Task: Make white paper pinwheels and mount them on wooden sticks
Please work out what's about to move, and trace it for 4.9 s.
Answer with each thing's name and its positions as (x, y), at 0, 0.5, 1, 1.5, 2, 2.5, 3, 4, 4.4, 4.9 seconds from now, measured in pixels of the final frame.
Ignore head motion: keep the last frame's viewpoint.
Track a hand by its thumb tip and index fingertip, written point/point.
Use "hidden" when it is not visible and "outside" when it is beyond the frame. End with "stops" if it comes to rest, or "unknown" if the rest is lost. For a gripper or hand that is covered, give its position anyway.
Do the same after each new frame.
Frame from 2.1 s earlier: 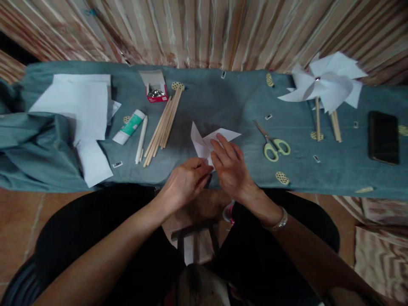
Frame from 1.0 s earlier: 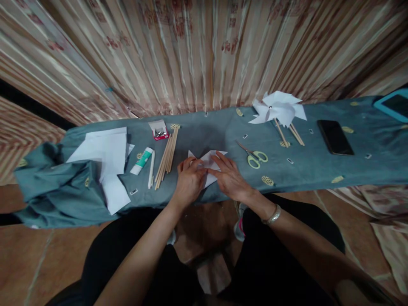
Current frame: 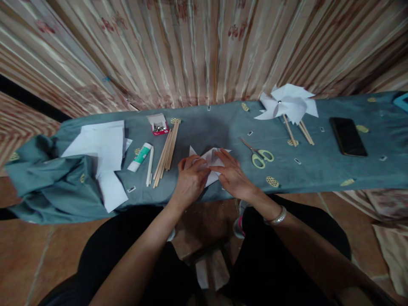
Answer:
left hand: (208, 173)/(211, 172) (210, 172)/(211, 174) (210, 172)/(213, 175) (210, 172)/(213, 175) (209, 173)/(213, 173) (190, 162)/(185, 151) (198, 159)/(207, 161) (210, 168)/(207, 162) (211, 169)/(208, 162) (210, 165)/(207, 160)
right hand: (220, 174)/(207, 169) (222, 174)/(210, 169) (222, 174)/(209, 168) (222, 176)/(208, 168) (216, 179)/(207, 171) (216, 171)/(209, 172) (217, 171)/(209, 170) (212, 189)/(205, 168) (220, 176)/(205, 165) (238, 149)/(226, 150)

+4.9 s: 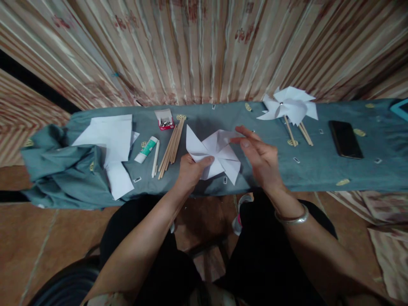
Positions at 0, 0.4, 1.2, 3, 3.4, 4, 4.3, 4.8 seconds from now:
white paper pinwheel: (215, 156) (214, 145) (101, 116) (98, 117) (102, 116) (104, 117) (134, 121) (179, 127)
left hand: (214, 158)/(211, 154) (215, 148)/(210, 146) (111, 120)/(98, 114) (109, 123)/(98, 118) (112, 123)/(101, 117) (113, 122)/(103, 117) (138, 125)/(132, 121) (179, 128)/(170, 122)
right hand: (241, 142)/(230, 143) (254, 116)/(256, 121) (180, 127)/(178, 130) (156, 124)/(155, 116) (155, 124)/(154, 116) (162, 117)/(164, 118) (214, 137)/(211, 140) (232, 157)/(230, 156)

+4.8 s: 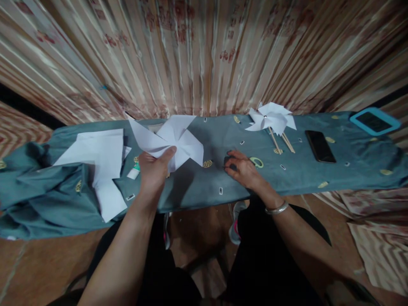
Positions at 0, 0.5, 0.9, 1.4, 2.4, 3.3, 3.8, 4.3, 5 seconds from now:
white paper pinwheel: (175, 144) (183, 141) (184, 146) (184, 146) (194, 149) (198, 149) (203, 149) (205, 149) (218, 153)
silver thumbtack: hidden hidden hidden (225, 167) hidden hidden hidden hidden (227, 159)
left hand: (176, 145)/(167, 139) (187, 142)/(179, 138) (186, 147)/(178, 145) (187, 148)/(178, 147) (196, 150)/(188, 147) (199, 151)/(195, 147) (205, 150)/(199, 148) (207, 152)/(202, 149) (219, 157)/(217, 156)
right hand: (226, 168)/(224, 167) (216, 169)/(219, 158) (220, 182)/(220, 163) (229, 181)/(221, 183) (224, 170)/(222, 168) (223, 174)/(220, 176) (224, 174)/(222, 180) (235, 165)/(234, 167) (232, 161)/(229, 163)

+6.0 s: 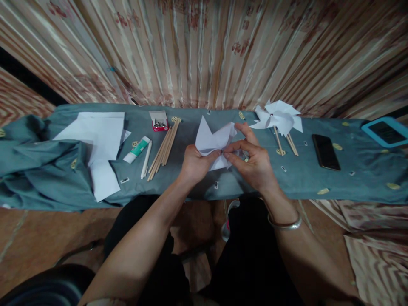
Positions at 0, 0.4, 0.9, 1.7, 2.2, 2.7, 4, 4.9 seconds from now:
white paper pinwheel: (217, 148) (218, 148) (220, 150) (222, 150) (223, 154) (223, 157) stops
left hand: (221, 152)/(220, 148) (222, 152)/(219, 148) (224, 155)/(222, 150) (226, 150)/(219, 145) (227, 157)/(219, 152) (226, 158)/(217, 156) (228, 159)/(218, 160) (229, 160)/(220, 160)
right hand: (226, 154)/(225, 154) (226, 154)/(225, 154) (224, 155)/(225, 154) (239, 142)/(237, 140) (227, 155)/(227, 151) (225, 158)/(225, 153) (227, 159)/(224, 154) (226, 160)/(224, 156)

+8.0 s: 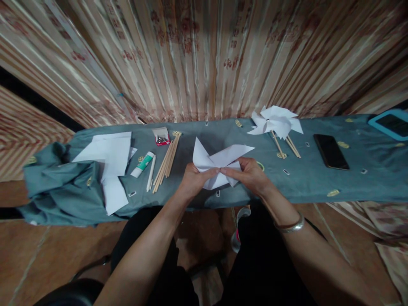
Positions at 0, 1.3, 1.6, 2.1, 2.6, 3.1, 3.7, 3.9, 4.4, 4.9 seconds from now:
white paper pinwheel: (219, 168) (222, 175) (224, 175) (224, 175) (222, 176) (225, 172) (233, 162) (231, 170) (235, 173) (239, 177)
wooden stick: hidden hidden hidden hidden hidden (207, 155) (215, 157) (204, 148) (224, 167) (228, 173)
left hand: (221, 171)/(217, 169) (172, 162)/(175, 157) (172, 160)/(176, 158) (174, 160)/(176, 159) (172, 159)/(174, 157) (201, 169)/(203, 166) (206, 172)/(207, 172) (201, 166)/(201, 166) (219, 183)/(213, 183) (218, 186)/(216, 177)
right hand: (220, 171)/(219, 168) (226, 177)/(224, 176) (228, 178)/(226, 177) (226, 178)/(224, 175) (225, 179)/(222, 177) (231, 173)/(225, 174) (241, 168)/(236, 167) (236, 173)/(237, 182) (247, 172)/(240, 169) (247, 181)/(245, 169)

